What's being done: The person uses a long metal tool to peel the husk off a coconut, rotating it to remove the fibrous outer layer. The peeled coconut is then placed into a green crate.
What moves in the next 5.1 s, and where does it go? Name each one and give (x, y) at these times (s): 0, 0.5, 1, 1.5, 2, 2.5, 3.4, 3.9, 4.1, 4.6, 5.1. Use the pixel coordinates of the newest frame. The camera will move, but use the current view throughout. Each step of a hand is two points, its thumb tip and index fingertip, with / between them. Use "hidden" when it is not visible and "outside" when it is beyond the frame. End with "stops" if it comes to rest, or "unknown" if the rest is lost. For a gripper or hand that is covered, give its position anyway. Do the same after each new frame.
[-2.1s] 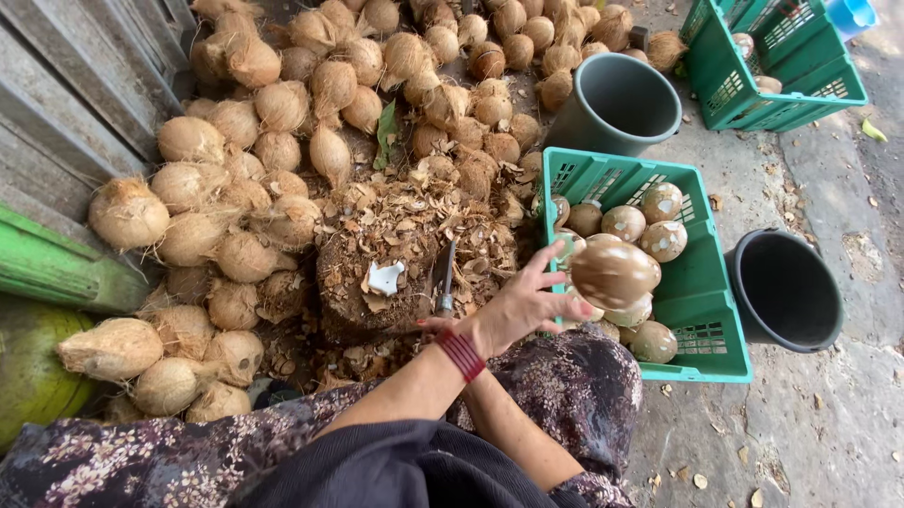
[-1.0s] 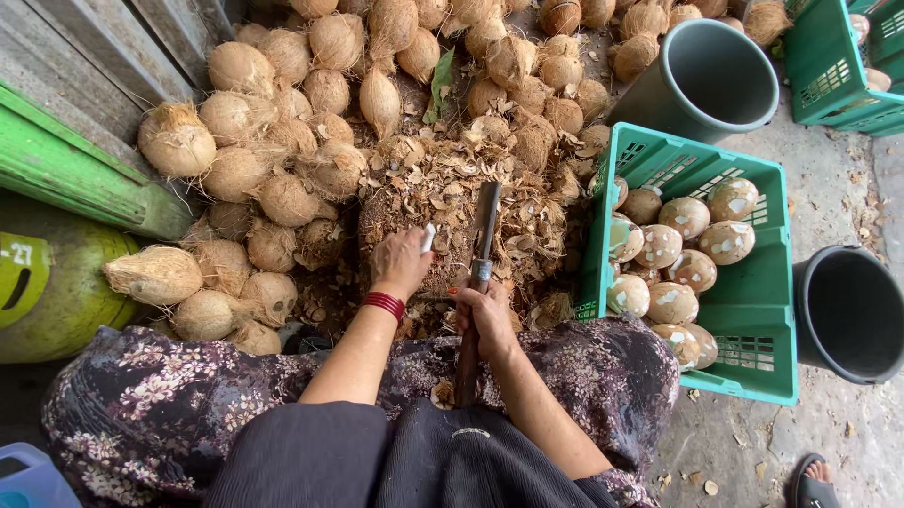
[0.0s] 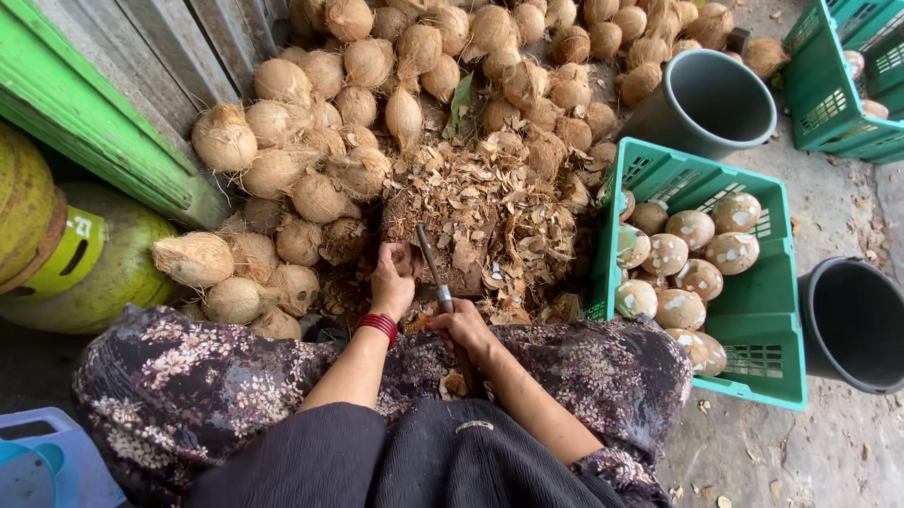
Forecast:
left hand: (411, 271)/(405, 246) (409, 271)/(404, 257) (412, 265)/(405, 257) (411, 257)/(410, 253) (413, 258)/(414, 255) (412, 261)/(406, 260) (417, 277)/(414, 273) (409, 277)/(413, 269) stops

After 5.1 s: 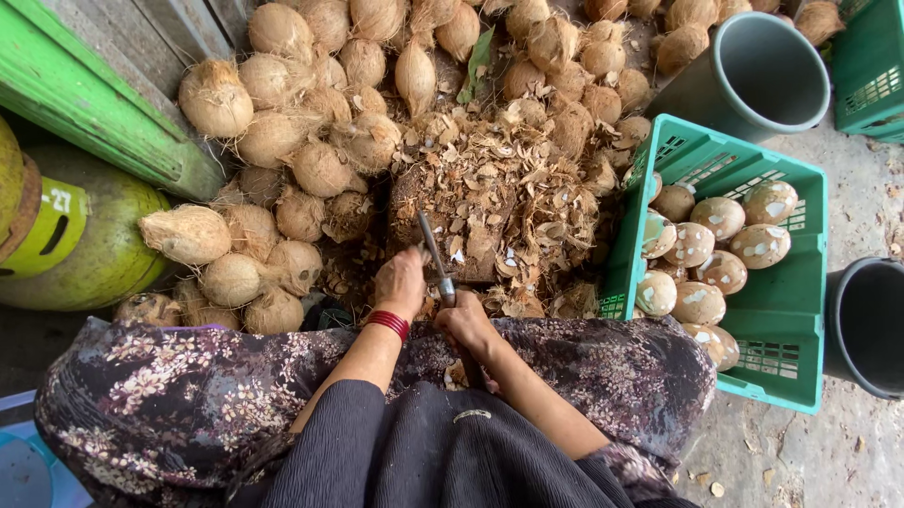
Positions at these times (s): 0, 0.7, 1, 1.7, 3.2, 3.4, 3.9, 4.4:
machete: (442, 279) (449, 275) (444, 275) (455, 268) (450, 272) (448, 274) (462, 281) (490, 260)
coconut flesh piece: (422, 255) (421, 253) (422, 248) (453, 251) (453, 251) (453, 251) (453, 251) (448, 264)
left hand: (413, 257)/(419, 253) (410, 263)/(415, 250) (410, 262)/(416, 244) (400, 275)/(393, 240) (398, 241)/(404, 224) (395, 220)/(384, 220) (469, 196)/(451, 165) (454, 278)/(443, 258)
right hand: (441, 317)/(444, 313) (442, 314)/(446, 313) (438, 319)/(443, 313) (448, 312)/(448, 305) (443, 312)/(450, 307) (443, 314)/(447, 308) (447, 301)/(449, 304) (469, 294)/(478, 289)

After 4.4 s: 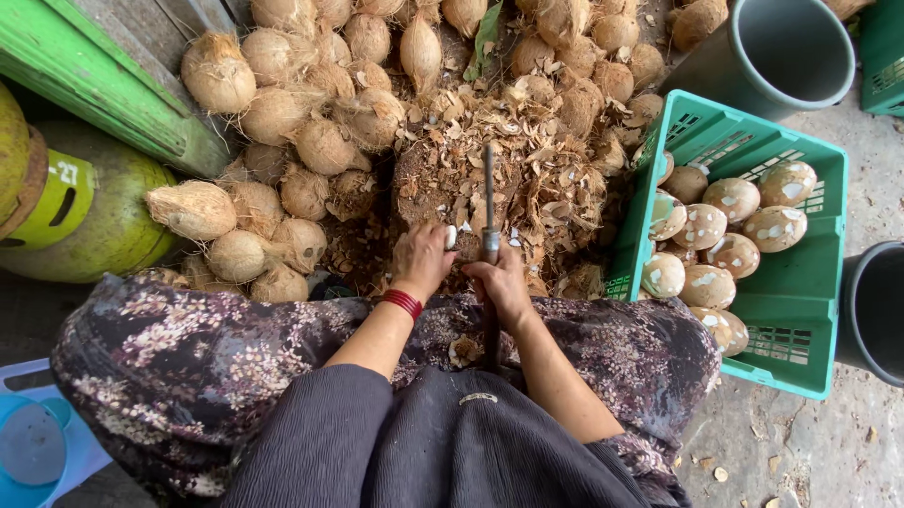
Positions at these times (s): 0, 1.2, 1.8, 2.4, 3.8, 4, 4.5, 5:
machete: (490, 233) (451, 235) (448, 237) (443, 245) (458, 238) (462, 235) (447, 246) (446, 235)
coconut flesh piece: (448, 237) (409, 208) (416, 216) (419, 218) (414, 207) stops
left hand: (454, 252)/(444, 232) (411, 208)/(407, 200) (422, 212)/(423, 206) (404, 223)/(406, 208) (417, 211)/(409, 200) (417, 210)/(410, 198) (407, 202)/(404, 196) (411, 194)/(411, 189)
right hand: (468, 267)/(477, 262) (444, 268)/(447, 266) (445, 272)/(448, 269) (440, 280)/(443, 277) (445, 276)/(449, 269) (452, 275)/(458, 269) (440, 283)/(443, 279) (441, 274)/(445, 269)

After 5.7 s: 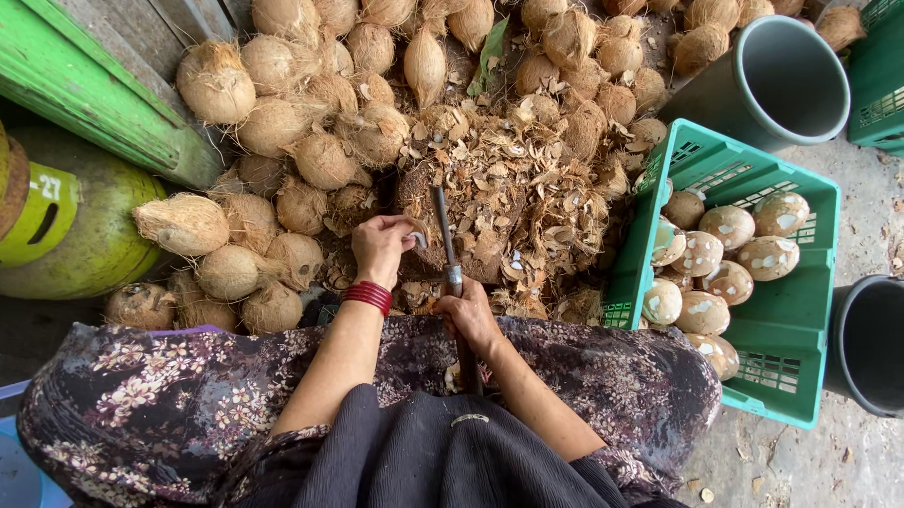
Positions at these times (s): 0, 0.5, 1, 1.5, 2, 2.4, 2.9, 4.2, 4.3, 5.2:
machete: (452, 265) (447, 273) (450, 263) (450, 268) (439, 265) (449, 276) (456, 269) (450, 264) (439, 264) (481, 272)
coconut flesh piece: (417, 234) (424, 237) (376, 214) (408, 232) (419, 248) (391, 209) (742, 279) (742, 266) stops
husked coconut with pointed tip: (184, 224) (184, 224) (184, 224) (184, 224) (184, 224) (184, 224) (184, 224) (263, 208) (321, 193) (395, 220)
left hand: (409, 224)/(407, 219) (409, 220)/(412, 220) (372, 200)/(383, 216) (395, 220)/(403, 226) (411, 232)/(413, 240) (395, 199)/(392, 213) (707, 334)/(706, 280) (293, 196)/(245, 207) (337, 189)/(292, 200) (403, 196)/(403, 207)

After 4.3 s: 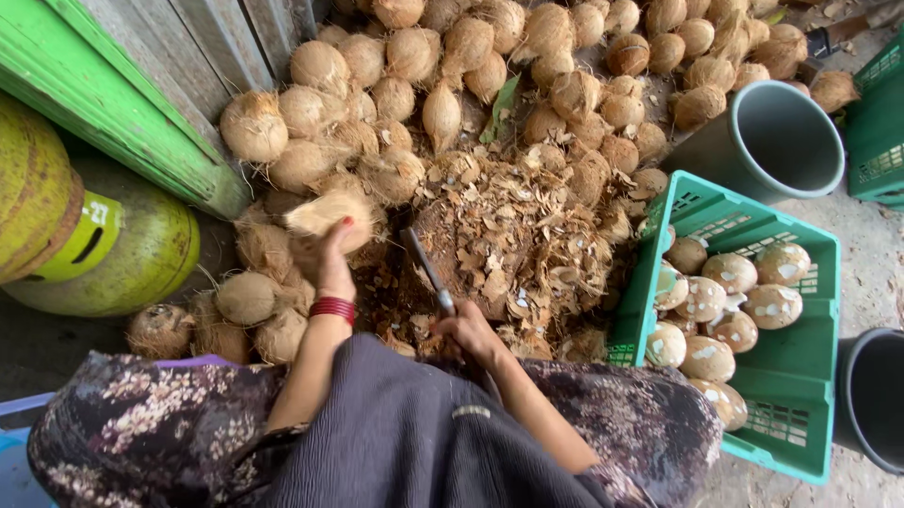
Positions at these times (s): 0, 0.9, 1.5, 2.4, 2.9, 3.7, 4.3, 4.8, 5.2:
machete: (439, 289) (478, 298) (484, 282) (477, 305) (530, 274) (460, 311) (563, 270) (550, 277) (486, 291)
husked coconut with pointed tip: (331, 220) (398, 247) (426, 253) (431, 269) (426, 253) (383, 233) (419, 265) stops
left hand: (345, 217)/(303, 225) (406, 225)/(407, 235) (447, 286)/(415, 230) (448, 293)/(432, 242) (430, 286)/(426, 232) (404, 229)/(384, 205) (428, 303)/(422, 239) (420, 295)/(413, 235) (423, 295)/(424, 236)
right hand: (437, 329)/(441, 326) (445, 319)/(454, 321) (463, 319)/(467, 319) (460, 344)/(462, 336) (489, 324)/(499, 327) (456, 356)/(457, 349) (496, 336)/(509, 350) (483, 350)/(494, 350) (458, 337)/(467, 341)

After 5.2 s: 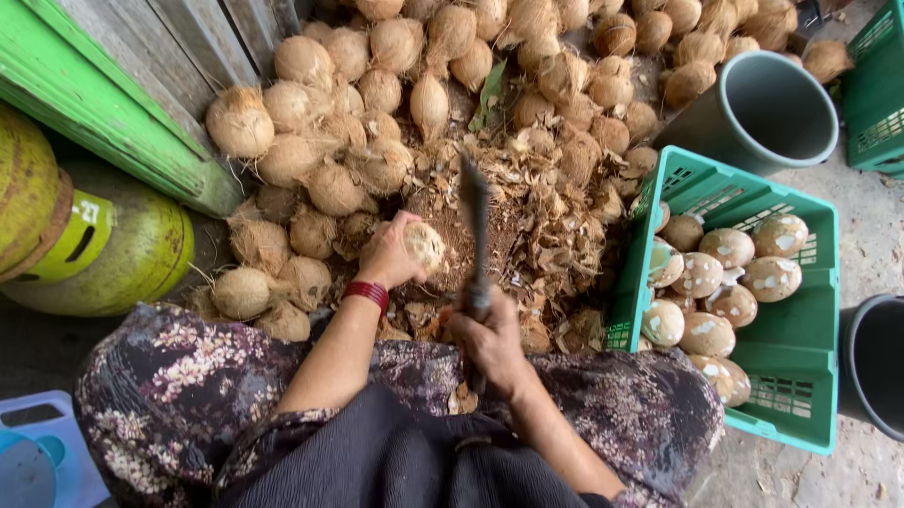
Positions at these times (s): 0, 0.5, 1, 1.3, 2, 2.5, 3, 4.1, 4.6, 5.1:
machete: (477, 268) (497, 256) (466, 269) (465, 280) (471, 287) (457, 285) (477, 272) (460, 285) (445, 282) (454, 281)
left hand: (420, 279)/(419, 222) (421, 279)/(419, 222) (424, 279)/(420, 223) (427, 275)/(421, 219) (431, 278)/(424, 219) (435, 275)/(428, 222) (432, 265)/(423, 213) (433, 278)/(421, 220) (429, 277)/(419, 222) (421, 278)/(417, 222)
right hand: (453, 313)/(461, 316) (458, 312)/(466, 318) (455, 317)/(458, 314) (456, 320)/(449, 301) (446, 312)/(456, 313) (441, 327)/(450, 320) (450, 307)/(461, 306) (444, 327)/(451, 320) (442, 325)/(442, 317) (436, 322)/(444, 317)

